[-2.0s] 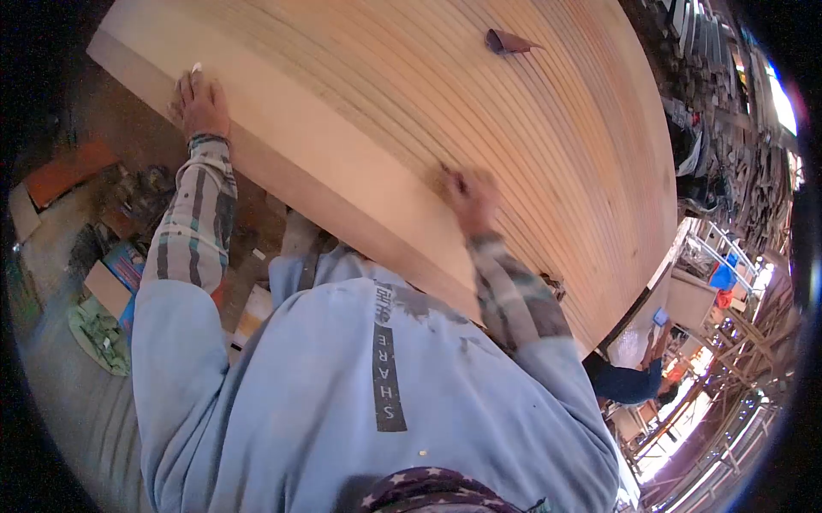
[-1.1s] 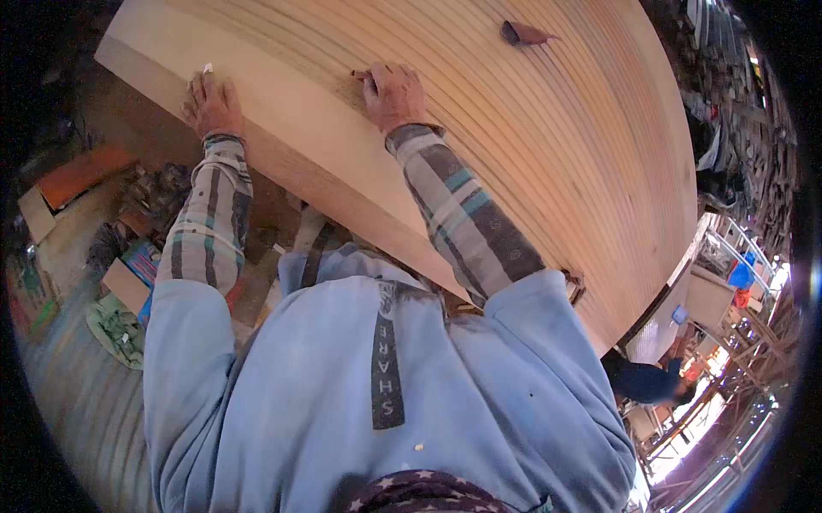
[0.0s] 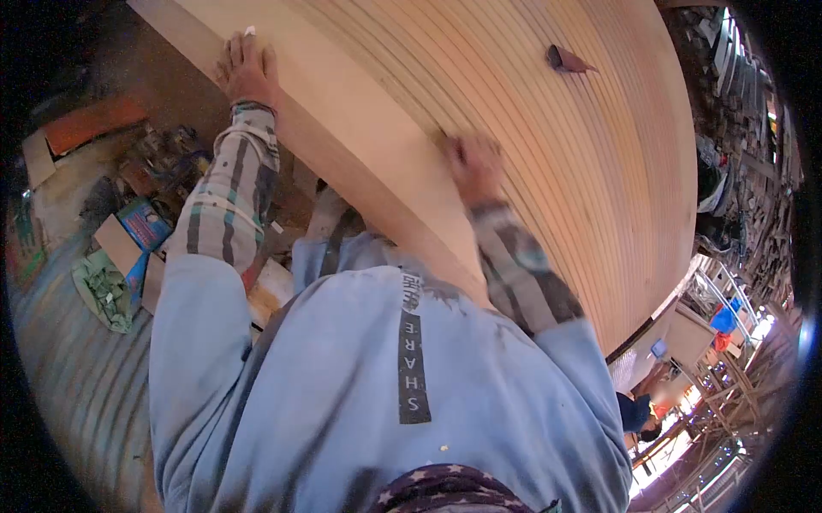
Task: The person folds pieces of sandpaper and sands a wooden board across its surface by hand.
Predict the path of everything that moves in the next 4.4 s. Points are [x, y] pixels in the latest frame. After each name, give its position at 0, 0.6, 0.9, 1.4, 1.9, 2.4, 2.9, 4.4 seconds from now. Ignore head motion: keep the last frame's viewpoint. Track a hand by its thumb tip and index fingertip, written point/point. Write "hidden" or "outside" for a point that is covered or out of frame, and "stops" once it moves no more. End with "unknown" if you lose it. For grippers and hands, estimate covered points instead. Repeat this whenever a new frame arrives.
small folded dark sandpaper piece: [452, 145] [315, 7] outside [553, 287] [523, 243] [530, 211] [545, 241] [483, 138]
left hand: [269, 48]/[250, 30] [272, 51]/[250, 33] [271, 53]/[252, 37] [331, 102]/[308, 78] unknown
right hand: [448, 144]/[456, 145] [312, 11]/[325, 13] outside [548, 283]/[552, 278] [521, 251]/[525, 241] [531, 221]/[532, 218] [544, 242]/[547, 242] [480, 144]/[486, 143]

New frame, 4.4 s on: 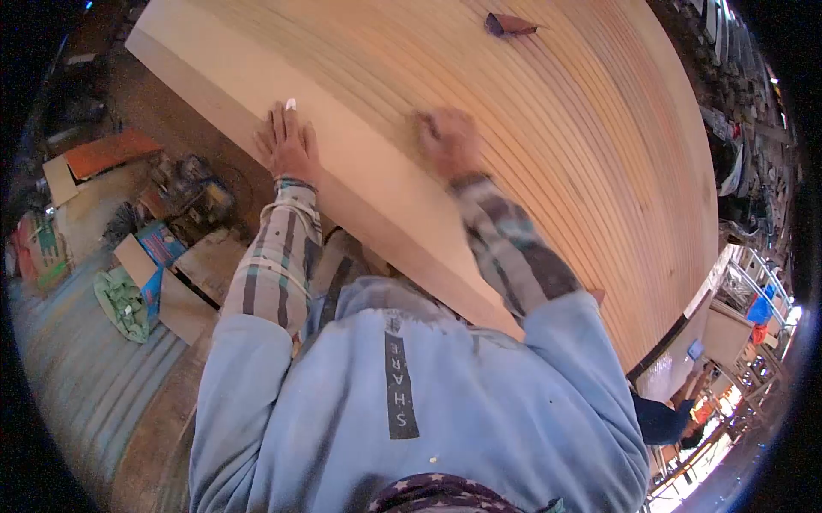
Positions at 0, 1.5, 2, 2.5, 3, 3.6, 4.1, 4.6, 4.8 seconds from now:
small folded dark sandpaper piece: [426, 121] [315, 40] [245, 4] [306, 35] outside [337, 66] outside [276, 18] outside
left hand: [308, 126]/[288, 104] [184, 29]/[173, 20] stops
right hand: [424, 126]/[432, 125] [315, 40]/[317, 37] [242, 7]/[248, 5] [305, 36]/[309, 36] outside [332, 60]/[337, 61] outside [273, 21]/[279, 18] outside

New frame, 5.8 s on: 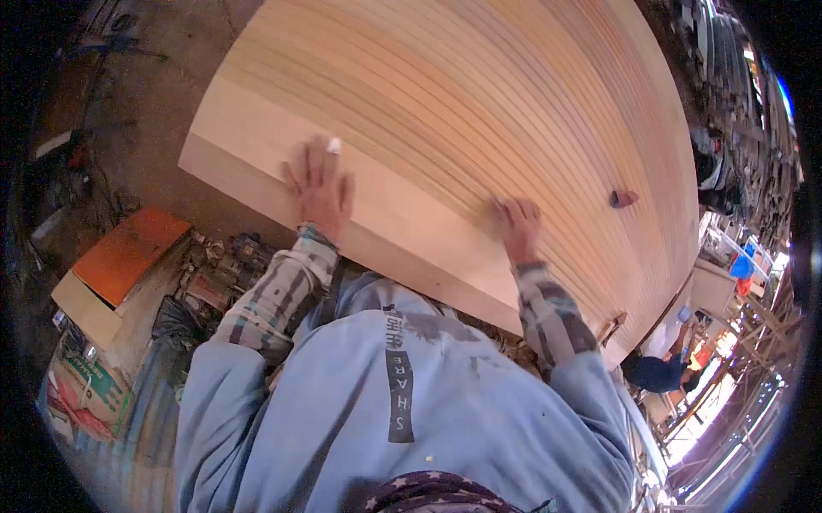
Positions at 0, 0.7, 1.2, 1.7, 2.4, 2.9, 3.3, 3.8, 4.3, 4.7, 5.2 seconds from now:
small folded dark sandpaper piece: [501, 208] [330, 80] [603, 291] [532, 150] [525, 141] [549, 172] [551, 172] [342, 8] [509, 117] outside outside
left hand: [345, 174]/[326, 143] [352, 179]/[339, 151] [387, 140]/[350, 125] [400, 109]/[357, 101] [400, 110]/[358, 101] [405, 114]/[364, 105] [364, 80]/[324, 60] [300, 60]/[265, 51] [317, 60]/[280, 49] [316, 61]/[279, 51] [312, 65]/[280, 52]
right hand: [490, 202]/[488, 192] [337, 87]/[336, 81] [598, 286]/[598, 284] [538, 163]/[538, 156] [531, 153]/[532, 148] [546, 176]/[550, 174] [547, 169]/[550, 167] [347, 18]/[358, 13] [506, 115]/[511, 116] [294, 1]/outside [303, 14]/[302, 7]

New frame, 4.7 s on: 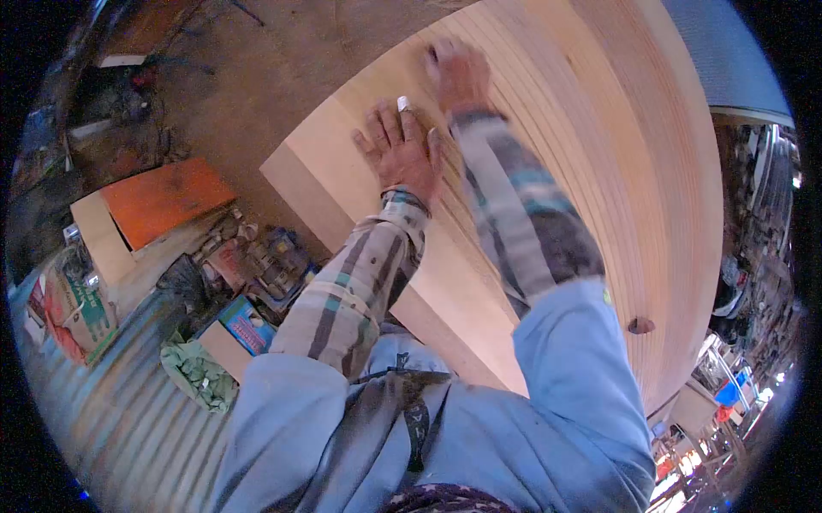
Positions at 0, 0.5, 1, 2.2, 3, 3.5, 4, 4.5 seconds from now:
small folded dark sandpaper piece: [433, 54] [434, 56] [590, 332] [629, 334] [629, 352] [614, 269] [594, 207] [627, 306]
left hand: [433, 134]/[401, 105] [427, 132]/[401, 105] [426, 126]/[392, 97] [523, 197]/[502, 170] [522, 193]/[498, 166] [520, 193]/[497, 166] [528, 200]/[505, 173] [537, 208]/[514, 181]
right hand: [432, 56]/[437, 51] [437, 76]/[438, 67] [584, 327]/[587, 321] [632, 339]/[634, 335] [626, 347]/[629, 346] [609, 278]/[613, 268] [595, 217]/[602, 208] [623, 297]/[626, 296]

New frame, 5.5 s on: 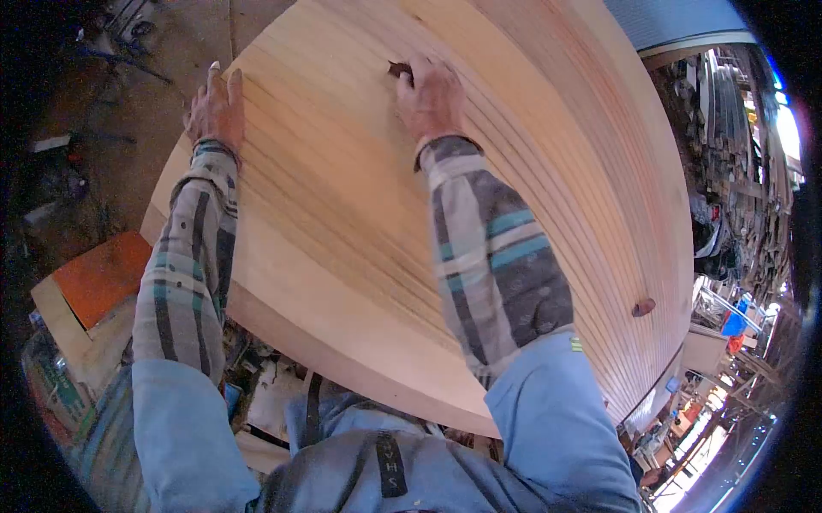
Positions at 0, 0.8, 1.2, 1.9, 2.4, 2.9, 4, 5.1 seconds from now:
small folded dark sandpaper piece: [402, 69] [336, 23] [423, 87] [390, 57] [409, 78] [397, 84] [611, 349] [551, 263]
left hand: [237, 74]/[213, 66] [228, 66]/[218, 69] [229, 66]/[224, 67] [233, 68]/[223, 63] [231, 68]/[224, 68] [229, 68]/[221, 62] [439, 232]/[426, 200] [432, 229]/[420, 196]
right hand: [411, 83]/[420, 80] [326, 25]/[336, 16] [412, 90]/[421, 87] [382, 60]/[388, 56] [396, 74]/[402, 67] [400, 94]/[406, 86] [605, 349]/[608, 344] [552, 279]/[551, 268]

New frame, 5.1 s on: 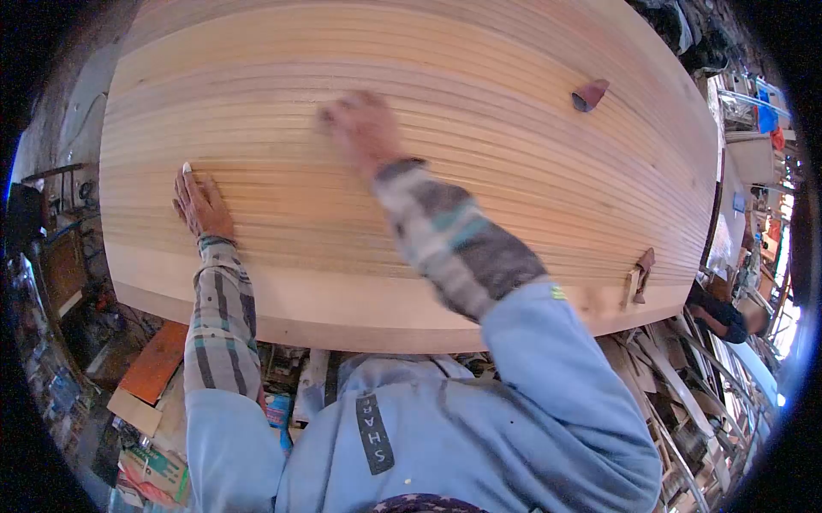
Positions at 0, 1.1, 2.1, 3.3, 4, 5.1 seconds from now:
small folded dark sandpaper piece: [327, 115] [441, 117] [257, 94] [209, 95] [152, 102] [173, 84]
left hand: [209, 176]/[186, 164] [210, 174]/[189, 162] [209, 178]/[187, 166] [230, 175]/[208, 155] [113, 196]/[110, 195] [110, 199]/[108, 195]
right hand: [345, 128]/[342, 119] [438, 125]/[438, 118] [262, 104]/[265, 92] [213, 100]/[211, 93] [149, 108]/[154, 100] [168, 90]/[172, 80]

